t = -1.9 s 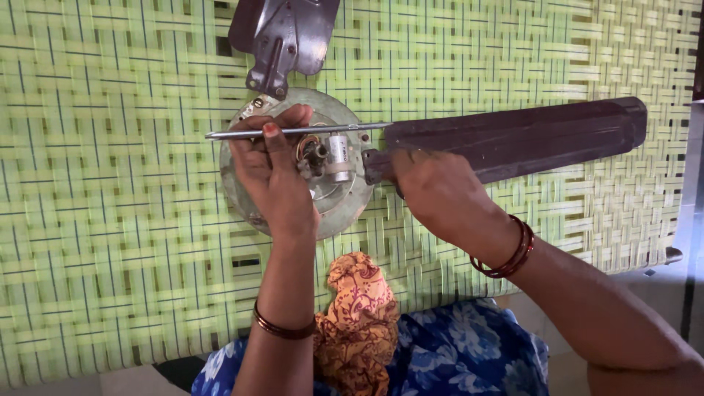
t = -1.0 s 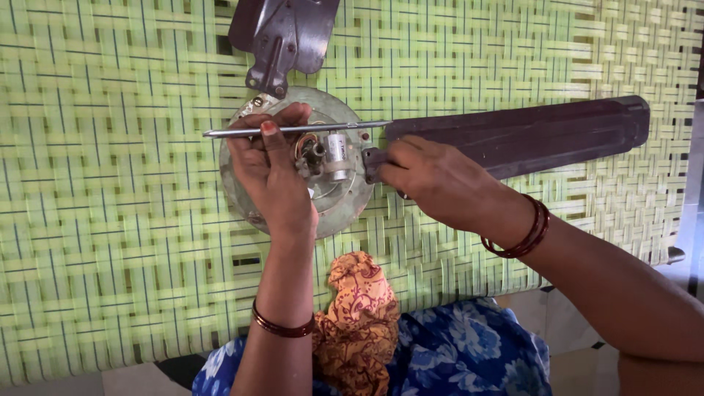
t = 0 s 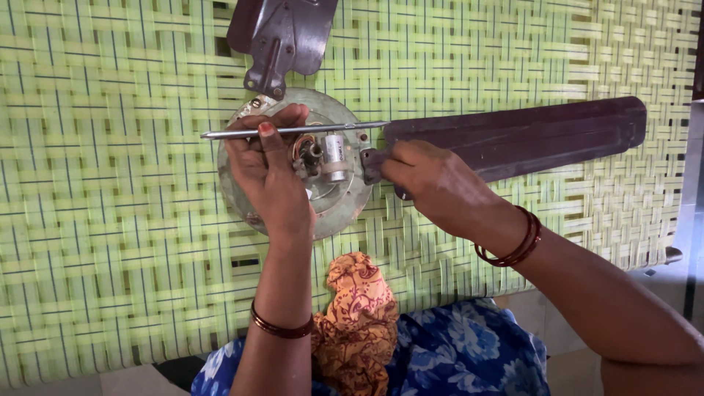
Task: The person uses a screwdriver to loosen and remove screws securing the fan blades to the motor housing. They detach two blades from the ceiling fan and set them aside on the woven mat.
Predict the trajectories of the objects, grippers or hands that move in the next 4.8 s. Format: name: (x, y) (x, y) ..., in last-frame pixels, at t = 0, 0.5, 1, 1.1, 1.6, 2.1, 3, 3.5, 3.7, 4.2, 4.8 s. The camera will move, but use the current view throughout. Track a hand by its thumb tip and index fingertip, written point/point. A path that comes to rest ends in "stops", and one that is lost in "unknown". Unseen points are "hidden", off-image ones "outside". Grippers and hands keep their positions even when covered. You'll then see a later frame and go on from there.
small dark-handled screwdriver: hidden hidden hidden hidden (391, 162) (414, 165) (418, 163) (417, 164) (409, 173) (409, 174) (403, 173)
right hand: (407, 178)/(388, 170) (404, 169)/(394, 161) (404, 174)/(395, 160) (398, 174)/(403, 164) (406, 171)/(401, 159) (404, 164)/(406, 158) (409, 160)/(410, 159) (402, 163)/(409, 164) (389, 171)/(401, 171) (391, 173)/(392, 167) (402, 173)/(387, 160)

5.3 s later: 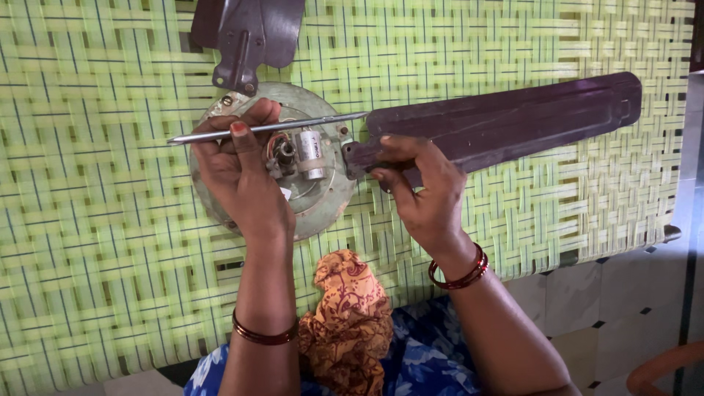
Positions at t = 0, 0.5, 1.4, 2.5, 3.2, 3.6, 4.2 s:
small dark-handled screwdriver: (394, 165) (377, 167) stops
right hand: (378, 165)/(383, 144) (388, 167)/(370, 161) (366, 177)/(371, 170) (379, 174)/(372, 172) (380, 174)/(373, 172) (375, 177)/(368, 172) (380, 178)/(373, 175)

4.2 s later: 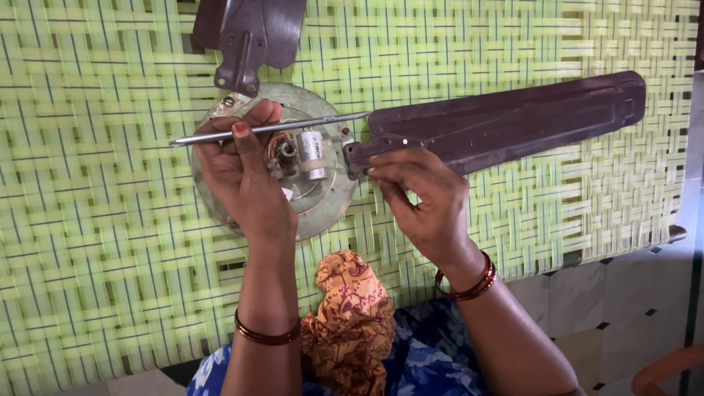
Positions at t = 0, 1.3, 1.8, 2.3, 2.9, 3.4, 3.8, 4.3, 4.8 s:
right hand: (382, 179)/(376, 176) (414, 170)/(389, 171) (375, 177)/(370, 168) (373, 176)/(372, 170) (377, 176)/(371, 173) (388, 170)/(379, 167) (384, 167)/(381, 159) (385, 166)/(380, 155) (384, 166)/(387, 161)

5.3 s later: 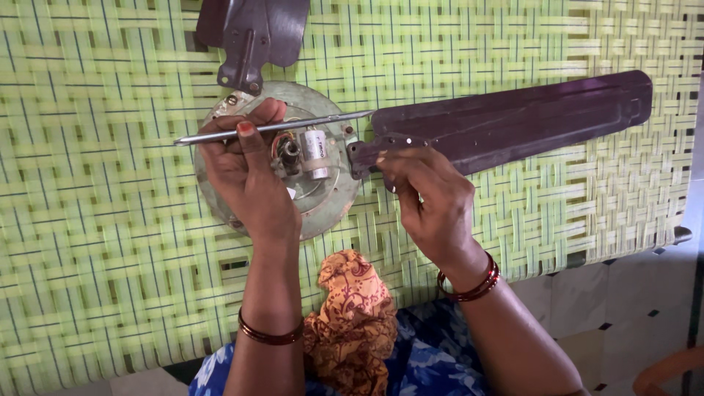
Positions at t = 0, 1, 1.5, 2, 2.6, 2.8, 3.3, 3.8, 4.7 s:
small dark-handled screwdriver: (383, 166) (384, 166) (387, 167) (384, 166) (382, 166) (408, 165) (418, 148) (411, 149) (409, 148)
right hand: (401, 168)/(383, 161) (392, 167)/(386, 166) (388, 170)/(383, 166) (391, 170)/(382, 165) (387, 172)/(386, 168) (407, 155)/(405, 151) (431, 154)/(433, 137) (418, 156)/(423, 139) (357, 175)/(360, 166)

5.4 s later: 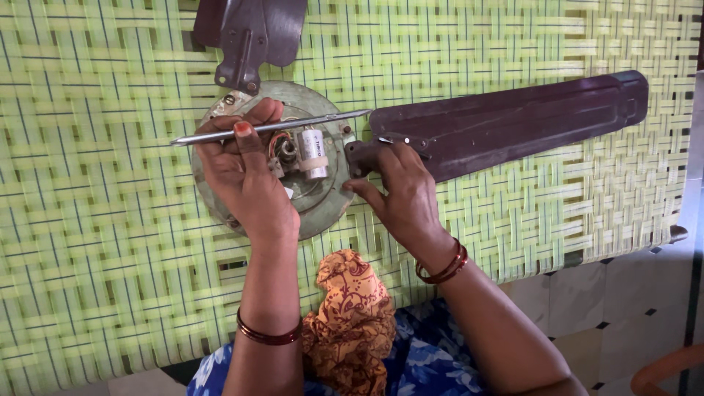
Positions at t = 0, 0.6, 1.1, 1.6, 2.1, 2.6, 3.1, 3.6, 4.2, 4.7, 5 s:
long steel screwdriver shaft: (272, 128) (271, 128) (271, 128) (270, 128) (270, 127) (270, 127) (268, 129) (273, 129) (370, 166) (386, 123) (394, 124)
small dark-handled screwdriver: (406, 148) (406, 148) (406, 148) (406, 148) (405, 148) (458, 134) (404, 168) (444, 116) (428, 108) (421, 145) (409, 130)
dark brown fan blade: (503, 125) (503, 125) (503, 125) (503, 125) (503, 125) (503, 125) (501, 122) (525, 73) (517, 72) stops
left hand: (245, 122)/(237, 120) (243, 124)/(237, 123) (243, 122)/(236, 121) (241, 122)/(234, 120) (242, 121)/(236, 120) (242, 121)/(234, 120) (240, 123)/(234, 122) (242, 125)/(237, 124) (381, 159)/(373, 152) (347, 151)/(335, 116) (241, 120)/(233, 107)
right hand: (347, 186)/(362, 159) (362, 174)/(353, 169) (434, 138)/(431, 129) (440, 130)/(437, 122) (423, 147)/(430, 141) (454, 141)/(440, 134) (397, 183)/(401, 156) (437, 117)/(442, 109) (413, 116)/(402, 125) (394, 149)/(400, 154) (393, 135)/(406, 141)

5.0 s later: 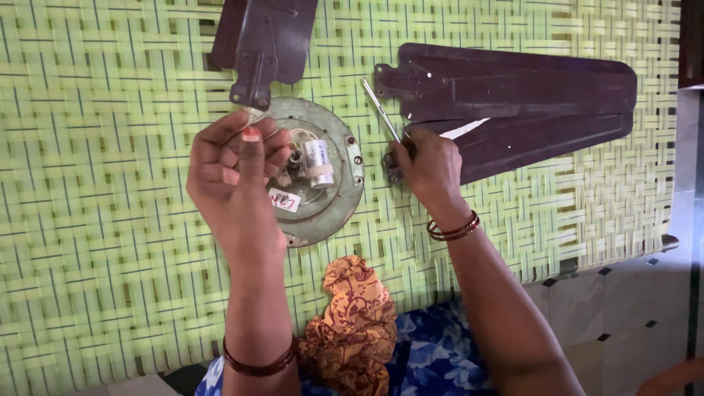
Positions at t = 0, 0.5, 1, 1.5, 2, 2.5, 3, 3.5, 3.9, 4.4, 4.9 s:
small dark-handled screwdriver: (408, 140) (350, 190) (279, 251) (470, 61) hidden hidden hidden hidden outside outside (508, 166)
dark brown fan blade: (265, 31) (265, 31) (265, 31) (265, 31) (265, 31) (265, 31) (265, 31) (265, 31) (337, 13) (332, 11) (514, 139)
left hand: (252, 129)/(244, 118) (225, 155)/(212, 133) (219, 146)/(207, 124) (333, 144)/(334, 135) (247, 132)/(244, 122) (227, 149)/(196, 125) (229, 173)/(201, 150) (235, 156)/(211, 135) (251, 156)/(213, 129) (255, 153)/(209, 116) (345, 179)/(304, 129)
right hand: (394, 145)/(406, 151) (340, 194)/(339, 197) (287, 242)/(284, 237) (467, 70)/(461, 72) (456, 79)/(454, 65) (504, 63)/(496, 58) (332, 122)/(340, 97) (349, 143)/(359, 148) outside/(391, 0) outside (487, 152)/(499, 168)

